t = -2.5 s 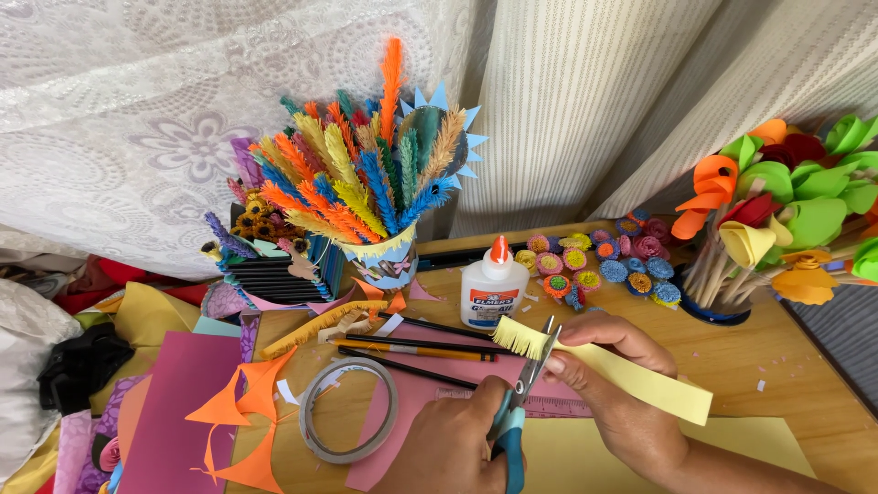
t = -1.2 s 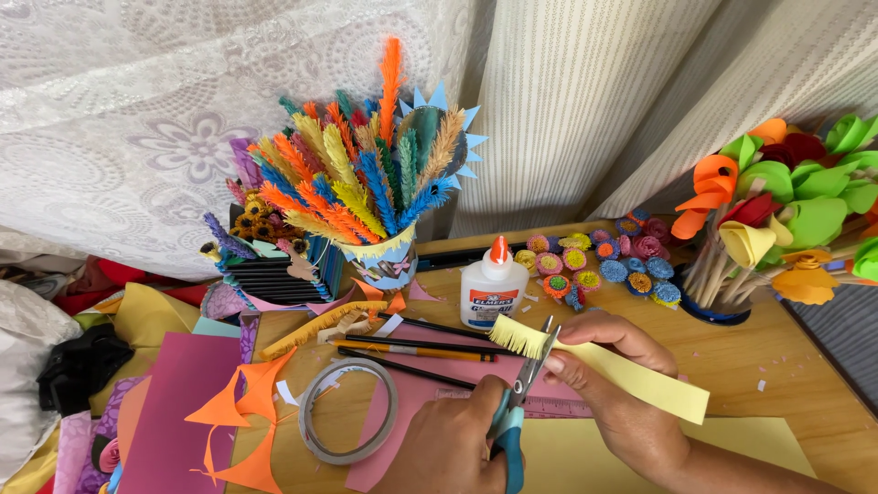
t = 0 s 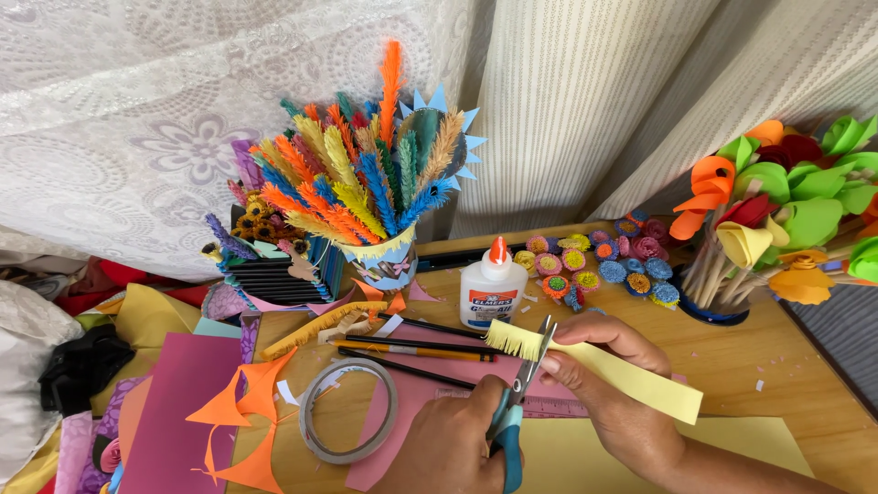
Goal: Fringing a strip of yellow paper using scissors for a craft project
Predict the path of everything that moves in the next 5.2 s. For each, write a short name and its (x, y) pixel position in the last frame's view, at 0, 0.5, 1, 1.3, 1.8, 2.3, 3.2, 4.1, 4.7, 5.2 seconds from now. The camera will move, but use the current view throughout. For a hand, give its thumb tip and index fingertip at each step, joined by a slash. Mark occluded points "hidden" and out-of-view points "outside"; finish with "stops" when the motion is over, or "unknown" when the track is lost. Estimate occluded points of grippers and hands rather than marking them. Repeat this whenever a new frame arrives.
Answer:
left hand: (496, 450)/(496, 420) (494, 454)/(496, 422) (503, 457)/(500, 418) (499, 453)/(497, 421) (506, 455)/(501, 421) (514, 462)/(504, 421) (513, 462)/(505, 421) (518, 465)/(512, 421) (503, 466)/(507, 420) (500, 457)/(504, 419)

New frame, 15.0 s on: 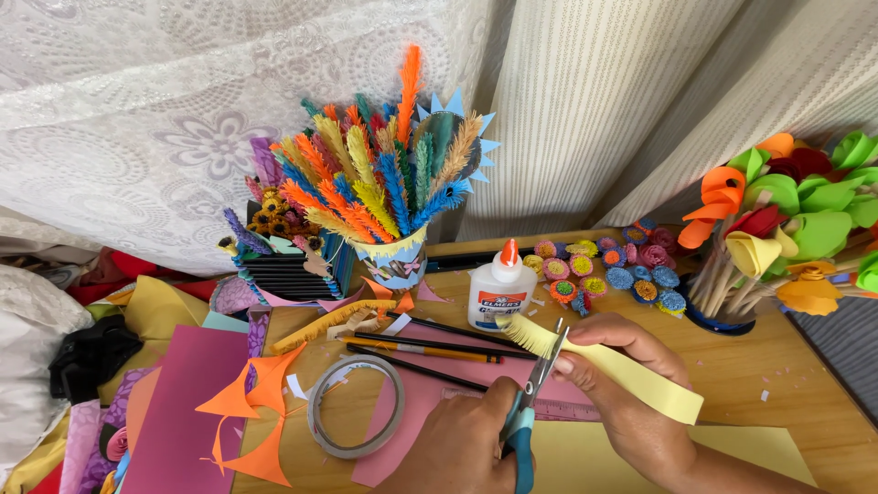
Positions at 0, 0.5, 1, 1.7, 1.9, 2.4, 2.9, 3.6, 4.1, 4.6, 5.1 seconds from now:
left hand: (500, 454)/(504, 423) (517, 460)/(511, 425) (517, 459)/(511, 426) (518, 460)/(512, 421) (506, 454)/(507, 426) (514, 457)/(508, 422) (519, 458)/(513, 419) (519, 461)/(514, 413) (516, 465)/(512, 425) (505, 459)/(508, 427) (507, 464)/(509, 432)

